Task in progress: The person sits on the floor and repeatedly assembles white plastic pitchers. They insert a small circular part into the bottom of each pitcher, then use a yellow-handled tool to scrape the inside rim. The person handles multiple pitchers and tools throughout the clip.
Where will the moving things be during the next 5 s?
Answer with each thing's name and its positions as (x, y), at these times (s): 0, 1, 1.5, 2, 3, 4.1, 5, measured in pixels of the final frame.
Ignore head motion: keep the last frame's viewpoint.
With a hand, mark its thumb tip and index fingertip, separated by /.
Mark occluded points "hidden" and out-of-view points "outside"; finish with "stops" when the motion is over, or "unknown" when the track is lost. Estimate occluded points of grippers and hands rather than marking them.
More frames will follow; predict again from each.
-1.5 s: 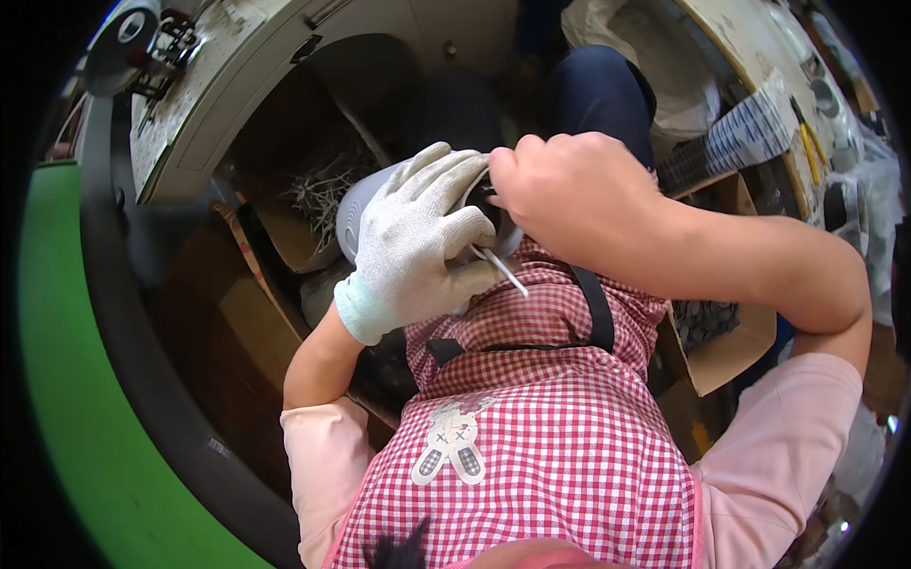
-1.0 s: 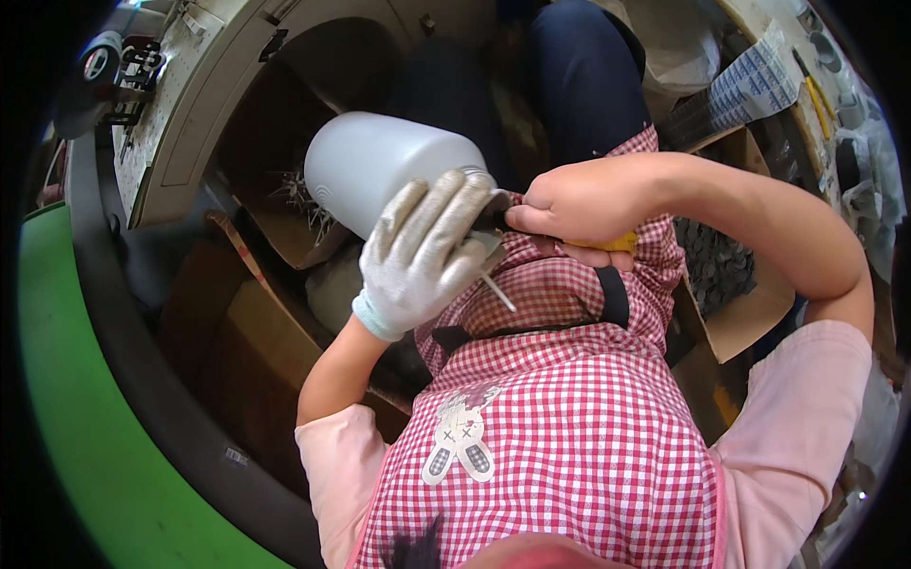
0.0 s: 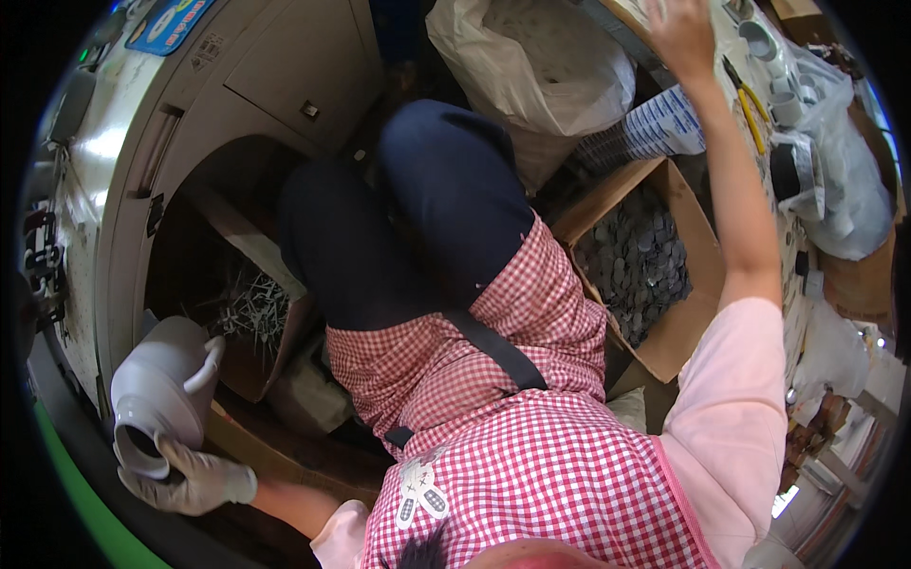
white plastic pitcher: (164, 387) (304, 369) (309, 384) (406, 273) (405, 248) (440, 249) (377, 210)
yellow-handled knife: (588, 110) (695, 25) stops
left hand: (149, 428)/(125, 464) (409, 402)/(260, 412) (428, 406)/(331, 403) (312, 336)/(329, 320) (378, 332)/(395, 266) (382, 349)/(405, 292) (333, 311)/(353, 260)
right hand: (652, 3)/outside (426, 434)/(350, 459) (429, 396)/(411, 390) (528, 138)/(508, 151) unknown

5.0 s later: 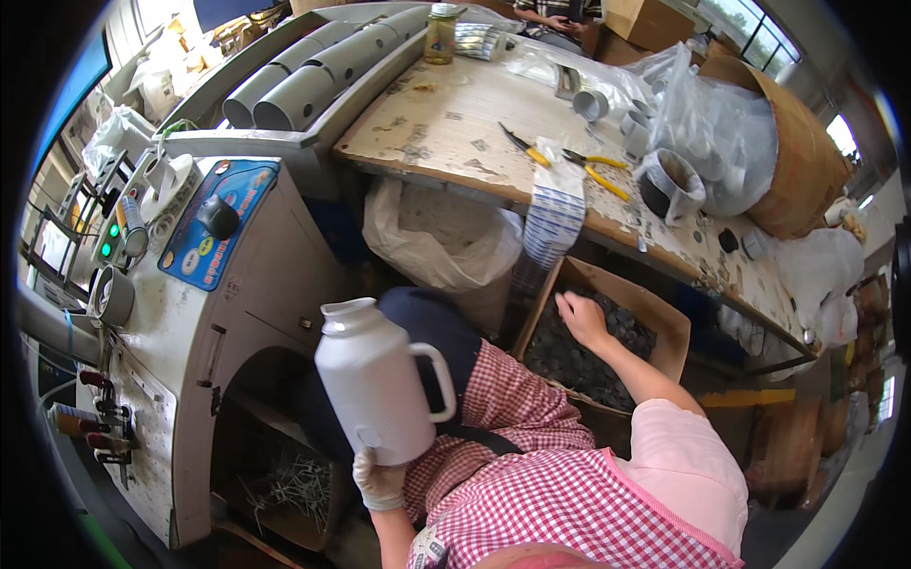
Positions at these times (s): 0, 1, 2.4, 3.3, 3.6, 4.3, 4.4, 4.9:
white plastic pitcher: (374, 384) (353, 391) (384, 386) (397, 389) (387, 395) (367, 395) stops
yellow-handled knife: (525, 147) (525, 147) (525, 147) (525, 147) (525, 147) (525, 147) (525, 147) (495, 241)
small gray disc: hidden (582, 314) (431, 409) (433, 418) (413, 420) (377, 426) (372, 424) (353, 427)
left hand: (363, 455)/(369, 421) (342, 450)/(340, 429) (412, 431)/(400, 411) (424, 427)/(409, 413) (408, 428)/(390, 412) (385, 434)/(363, 415) (383, 431)/(359, 413) (348, 439)/(351, 424)
right hand: (558, 302)/(566, 309) (590, 317)/(582, 301) (439, 397)/(430, 389) (433, 414)/(445, 408) (403, 417)/(422, 370) (394, 421)/(407, 381) (387, 424)/(399, 385) (522, 132)/(523, 127)

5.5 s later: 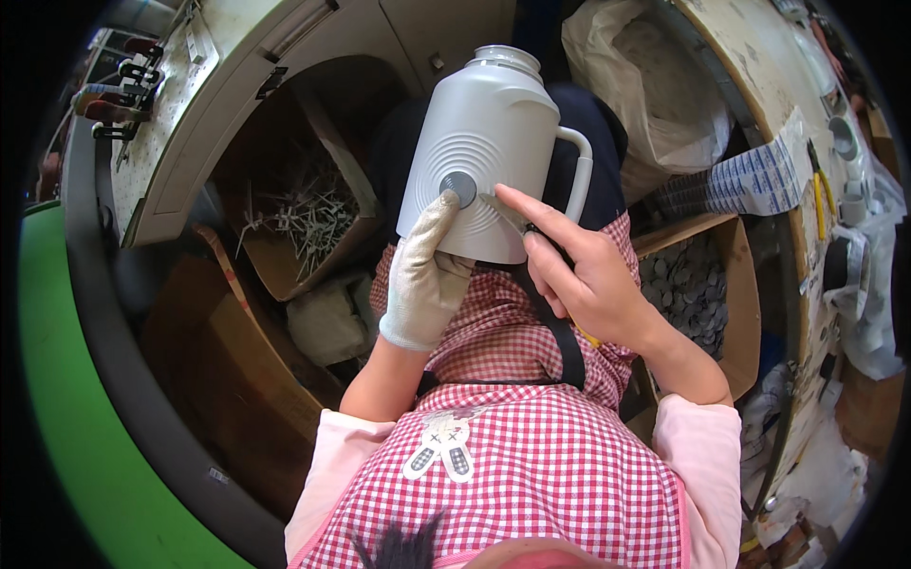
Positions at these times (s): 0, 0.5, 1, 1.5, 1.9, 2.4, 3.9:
white plastic pitcher: (481, 156) (482, 158) (471, 173) (472, 188) (474, 183) (476, 170) (361, 170)
yellow-handled knife: (541, 249) (538, 263) (603, 239) (501, 251) (504, 233) (640, 316) (758, 31)
small gray disc: (457, 189) (457, 190) (450, 195) (479, 210) (484, 198) (500, 190) (339, 229)
left hand: (436, 215)/(449, 187) (431, 213)/(450, 189) (467, 203)/(460, 179) (468, 243)/(474, 208) (480, 231)/(479, 193) (500, 216)/(503, 211) (334, 219)/(332, 191)
right hand: (535, 241)/(505, 188) (529, 251)/(503, 197) (609, 199)/(591, 149) (526, 252)/(491, 219) (552, 244)/(502, 203) (542, 248)/(517, 200) (735, 41)/(767, 48)

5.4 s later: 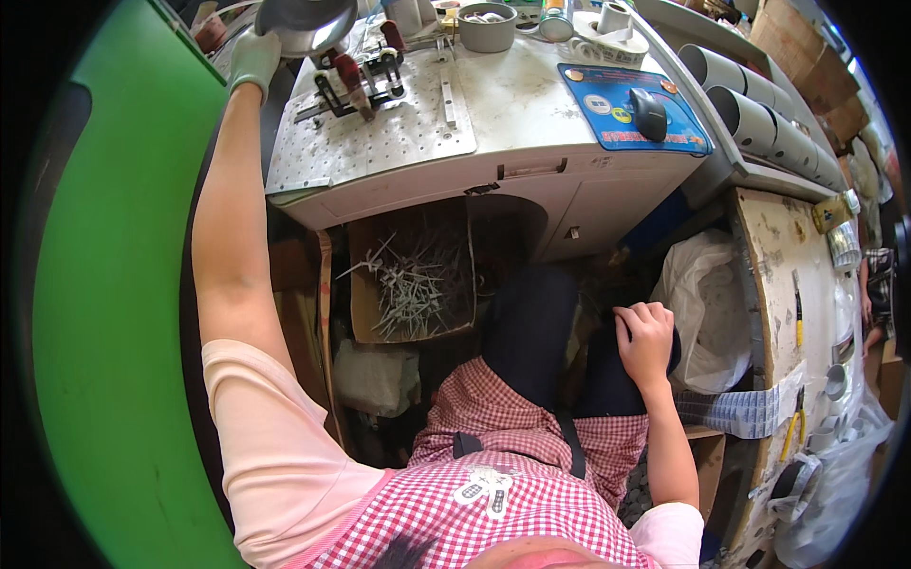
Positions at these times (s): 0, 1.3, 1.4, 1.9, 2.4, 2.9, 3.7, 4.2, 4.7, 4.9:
white plastic pitcher: (306, 20) hidden hidden (348, 46) stops
white plastic pitcher: hidden hidden hidden hidden hidden hidden (231, 338) (541, 411) (552, 435) (560, 421)
thin plastic sprue: hidden hidden hidden hidden hidden hidden hidden (550, 328) (575, 346) (548, 355)
left hand: (274, 28)/(267, 31) (286, 353)/(273, 348) (271, 365)/(255, 363) (273, 340)/(258, 339) (247, 399)/(234, 397) (216, 370)/(190, 373) (237, 350)/(239, 354) (504, 466)/(546, 464) (545, 392)/(562, 365) (527, 390)/(533, 367)
right hand: (622, 317)/(621, 310) (658, 315)/(654, 306) (656, 318)/(653, 306) (796, 209)/(796, 213) (630, 317)/(634, 302) (665, 327)/(666, 314) (639, 326)/(644, 316) (582, 361)/(537, 348) (666, 368)/(655, 354) (790, 302)/(798, 301)

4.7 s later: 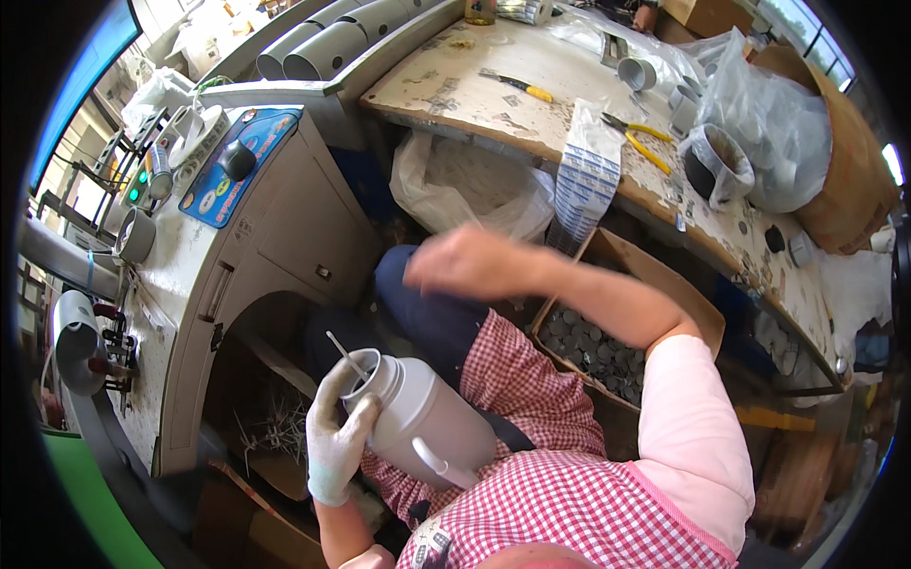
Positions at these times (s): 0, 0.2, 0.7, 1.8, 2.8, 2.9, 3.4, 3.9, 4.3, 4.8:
white plastic pitcher: (423, 422) (397, 412) (303, 412) (338, 426) (216, 455) (217, 447) (295, 417) (300, 411) (328, 411) (324, 403)
yellow-handled knife: (518, 85) (512, 80) (550, 64) (419, 378) hidden hidden (559, 97) stops
translucent plastic ring: hidden hidden hidden hidden hidden hidden hidden (485, 214) (354, 354) (349, 356)
thin plastic sprue: (343, 353) (326, 385) (283, 473) (453, 433) hidden hidden hidden hidden hidden hidden
left hand: (366, 406)/(358, 373) (330, 426)/(330, 403) (332, 455)/(287, 431) (437, 423)/(416, 415) (202, 474)/(174, 496) (199, 464)/(169, 485) (230, 440)/(201, 429) (305, 447)/(208, 430) (375, 420)/(269, 387) (390, 421)/(293, 383)
right hand: (430, 271)/(423, 271) (509, 85)/(518, 75) (537, 78)/(548, 85) (426, 386)/(446, 374) (546, 82)/(556, 81) (554, 80)/(564, 76) (482, 193)/(485, 189) (499, 209)/(492, 204) (397, 386)/(357, 357) (382, 420)/(356, 415)

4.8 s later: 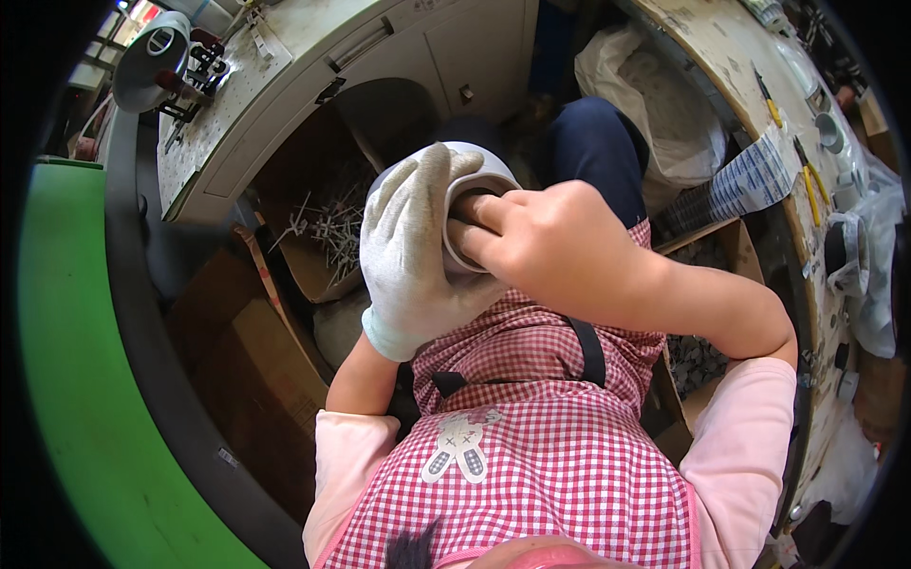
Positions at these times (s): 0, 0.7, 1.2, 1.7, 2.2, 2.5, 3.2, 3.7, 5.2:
white plastic pitcher: (149, 64) (149, 64) (149, 64) (149, 64) (149, 64) (149, 64) outside outside hidden
white plastic pitcher: (455, 192) (520, 162) (539, 185) (511, 165) (442, 109) (316, 178) (480, 200) (527, 182) (503, 177)
translucent plastic ring: (538, 151) (515, 155) (533, 187) hidden hidden hidden hidden hidden hidden
left hand: (507, 256)/(443, 145) (521, 202)/(479, 87) (554, 223)/(501, 117) (391, 95)/(367, 58) (406, 265)/(448, 248) (299, 259)/(319, 219) (402, 249)/(442, 213) (448, 214)/(488, 196) (443, 225)/(459, 207)
right hand: (497, 250)/(472, 230) (513, 223)/(516, 197) (547, 149)/(560, 133) (529, 244)/(562, 207) (580, 93)/(553, 126) (315, 28)/(333, 39) outside outside (769, 186)/(771, 183)

